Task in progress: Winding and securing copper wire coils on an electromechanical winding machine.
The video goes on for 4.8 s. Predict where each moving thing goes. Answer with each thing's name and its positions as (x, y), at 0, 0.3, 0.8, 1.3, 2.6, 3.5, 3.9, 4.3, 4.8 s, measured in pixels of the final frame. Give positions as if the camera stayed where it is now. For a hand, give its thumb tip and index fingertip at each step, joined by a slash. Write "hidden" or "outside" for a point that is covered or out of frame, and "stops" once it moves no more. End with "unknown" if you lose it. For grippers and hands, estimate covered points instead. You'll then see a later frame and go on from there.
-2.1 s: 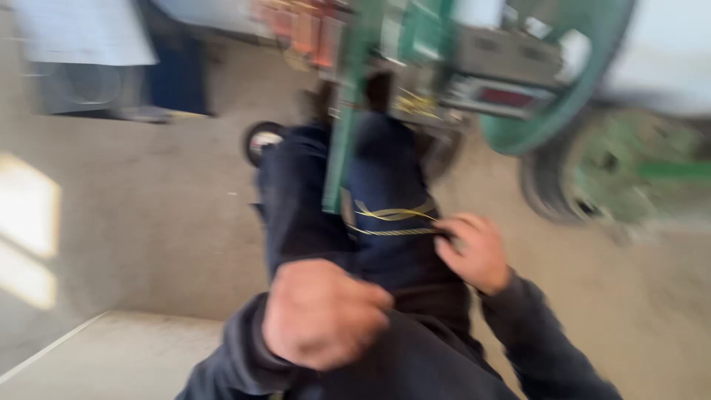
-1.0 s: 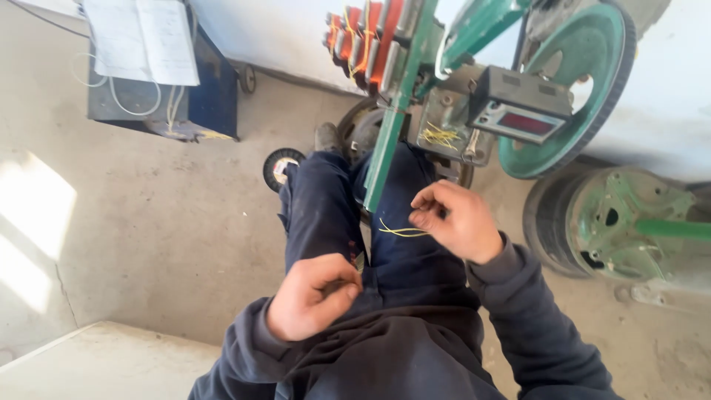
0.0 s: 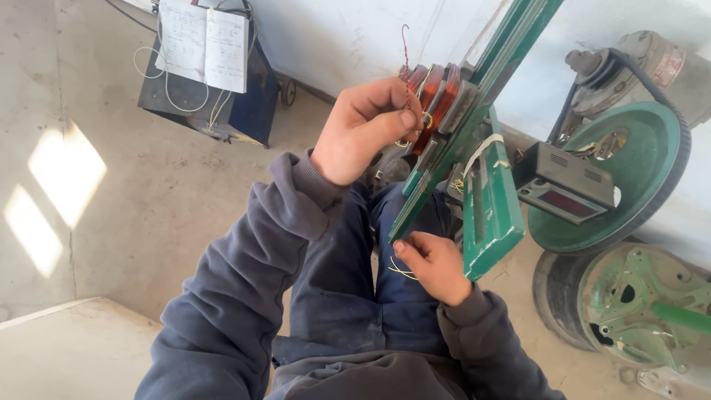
green winding frame with copper coils: (464, 113) (472, 90) stops
twisted copper wire hook: (405, 61) (386, 129) (370, 105) (373, 97) (377, 86) (406, 110) (407, 130) (408, 149) (410, 171)
yellow tie string: (422, 122) (411, 130) (395, 142) (403, 135) (406, 124) (418, 122) (420, 128) (423, 129) (424, 133)
left hand: (405, 120)/(404, 125) (392, 170)/(386, 169) (376, 146)/(380, 146) (378, 137)/(382, 136) (384, 126)/(389, 129) (406, 125)/(411, 126) (406, 131)/(415, 139) (406, 135)/(416, 142) (410, 141)/(418, 152)
right hand: (394, 248)/(400, 255) (406, 224)/(380, 217) (425, 132)/(401, 133) (425, 129)/(403, 125) (438, 128)/(409, 109) (400, 210)/(403, 176) (402, 153)/(424, 133) (409, 142)/(421, 135) (414, 190)/(427, 184)

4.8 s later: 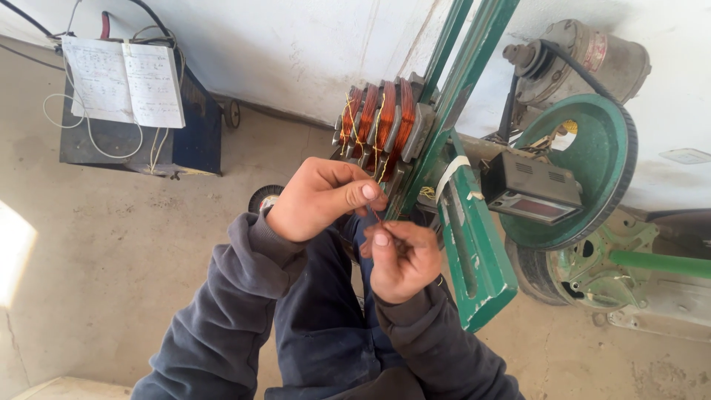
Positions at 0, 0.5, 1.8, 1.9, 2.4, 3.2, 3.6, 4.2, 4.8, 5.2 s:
green winding frame with copper coils: (422, 133) (422, 133) (400, 161) (396, 158) (360, 158) (355, 164) (351, 161) (345, 163) (332, 165) (333, 163)
twisted copper wire hook: (374, 214) (395, 214) hidden hidden (389, 181) (402, 177) (399, 179) (405, 168) stops
yellow tie string: (382, 169) (378, 155) hidden hidden (353, 122) stops
left hand: (370, 190)/(379, 195) (359, 166)/(372, 172) (363, 157)/(355, 153) (358, 157)/(352, 154) (350, 162)/(344, 158) (357, 160)/(353, 152) stops
right hand: (382, 233)/(394, 225) (404, 248)/(421, 242) (417, 198)/(416, 179) (424, 198)/(411, 185) (444, 196)/(405, 184) (458, 190)/(413, 182) (444, 193)/(399, 182) (438, 173)/(420, 161) (456, 200)/(402, 187) (461, 201)/(411, 180)

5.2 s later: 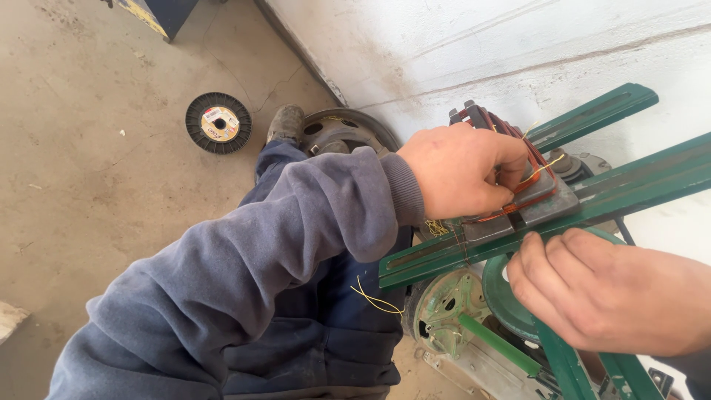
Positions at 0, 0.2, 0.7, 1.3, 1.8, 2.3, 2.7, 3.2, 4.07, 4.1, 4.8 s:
green winding frame with copper coils: (535, 204) (536, 204) (543, 205) (549, 213) (558, 214) (598, 213) (594, 222) stops
twisted copper wire hook: (518, 231) (519, 233) (528, 237) (551, 247) hidden hidden hidden hidden hidden hidden hidden
yellow tie string: (541, 169) (541, 167) (515, 147) (532, 168) (522, 189) (531, 181) (527, 205) (509, 200) (530, 209) (524, 211) (500, 194)
left hand: (503, 201)/(501, 188) (502, 199)/(505, 187) (515, 210)/(531, 184) (505, 211)/(521, 200) (501, 211)/(513, 201) (512, 213)/(512, 200) (513, 217)/(512, 201) (452, 220)/(447, 209) (499, 224)/(501, 215) (497, 219)/(500, 212) (473, 199)/(477, 189)
right hand: (563, 294)/(529, 247) (568, 294)/(534, 248) (578, 288)/(550, 253) (593, 299)/(582, 271) outside outside (550, 214)/(555, 198) (561, 233)/(570, 225) (559, 232)/(567, 217) (563, 228)/(567, 211) (512, 223)/(533, 215)

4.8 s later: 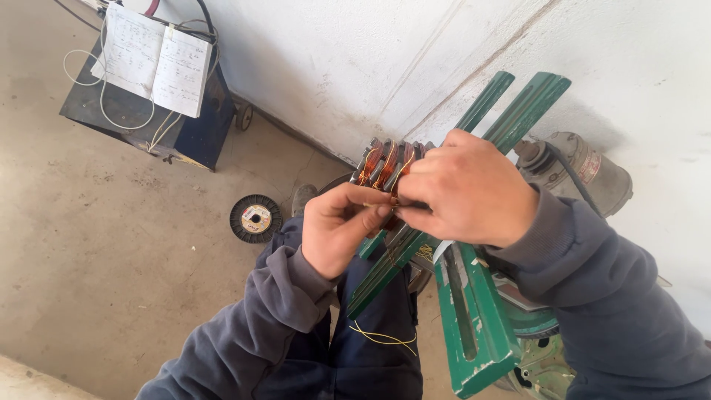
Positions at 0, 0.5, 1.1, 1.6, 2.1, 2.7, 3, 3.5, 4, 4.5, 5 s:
yellow tie string: (394, 198) (390, 200) (403, 202) (396, 205) (396, 201) (396, 226) (397, 223) (392, 227) (394, 224) (385, 220) (387, 216)
left hand: (382, 209)/(386, 199) (376, 225)/(389, 213) (376, 247)/(390, 241) (380, 221)/(382, 215) (400, 229)/(396, 213) (393, 231)/(394, 222) (389, 230)/(387, 218) (389, 231)/(387, 220) (386, 228)/(385, 218) (383, 228)/(381, 221) (375, 224)/(380, 221)
right hand: (402, 219)/(417, 206) (397, 212)/(408, 203) (419, 170)/(437, 168) (419, 183)/(441, 179) (401, 239)/(418, 222) (412, 228)/(408, 210) (409, 232)/(395, 198) (407, 231)/(406, 209) (411, 240)/(410, 214) (408, 235)/(416, 221) (403, 212)/(399, 202)

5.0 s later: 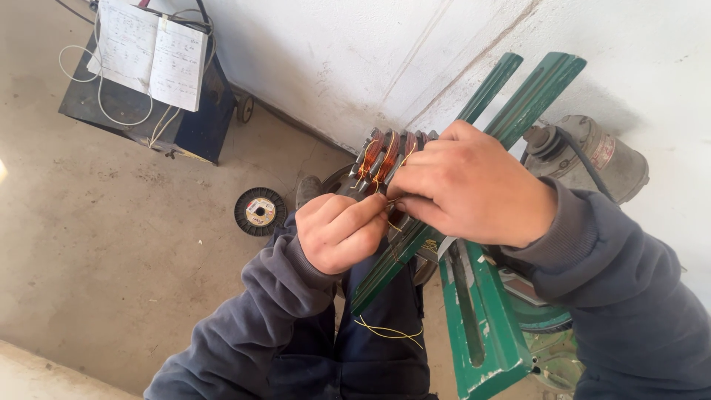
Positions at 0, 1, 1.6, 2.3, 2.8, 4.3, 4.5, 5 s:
green winding frame with copper coils: (405, 161) (405, 161) (463, 242) (447, 171) (458, 200) (445, 225) stops
yellow tie string: (391, 211) (400, 200) (426, 172) (426, 172) hidden hidden hidden hidden
yellow tie string: (389, 332) (389, 332) (389, 332) (389, 332) (389, 332) (394, 314) (351, 307) (351, 349)
left hand: (377, 220)/(382, 217) (377, 252)/(395, 244) (356, 346)/(380, 330) (352, 273)/(369, 275) (384, 337)/(387, 312) (373, 323)/(373, 319) (341, 322)/(339, 316) (339, 361)/(336, 353)
right hand: (405, 207)/(401, 197) (448, 148)/(462, 148) outside/(599, 397) (467, 344)/(464, 331) (446, 338)/(444, 326) (429, 326)/(430, 318) (428, 329)/(429, 321) (354, 367)/(354, 363)

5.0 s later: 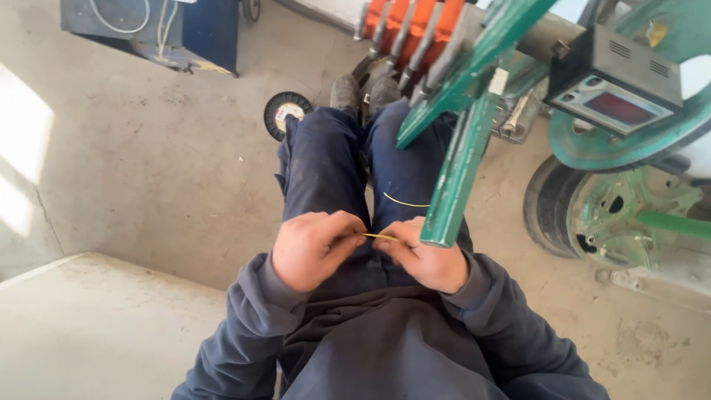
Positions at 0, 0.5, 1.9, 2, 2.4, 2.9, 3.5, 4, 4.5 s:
yellow tie string: (379, 236) (352, 217) (372, 237) (371, 234) (373, 234) (375, 233) (376, 233) (369, 229) (367, 230)
left hand: (361, 238)/(357, 231) (332, 211)/(355, 206) (359, 231)/(365, 241) (360, 230)/(363, 239) (368, 234)/(366, 244) (366, 231)/(369, 238) (370, 234)/(370, 237) (365, 242)/(363, 237) (357, 239)/(355, 233)
right hand: (379, 245)/(380, 244) (352, 245)/(356, 243) (381, 239)/(378, 221) (388, 233)/(379, 226) (377, 237)/(380, 238) (384, 241)/(384, 230) (378, 240)/(381, 233) stops

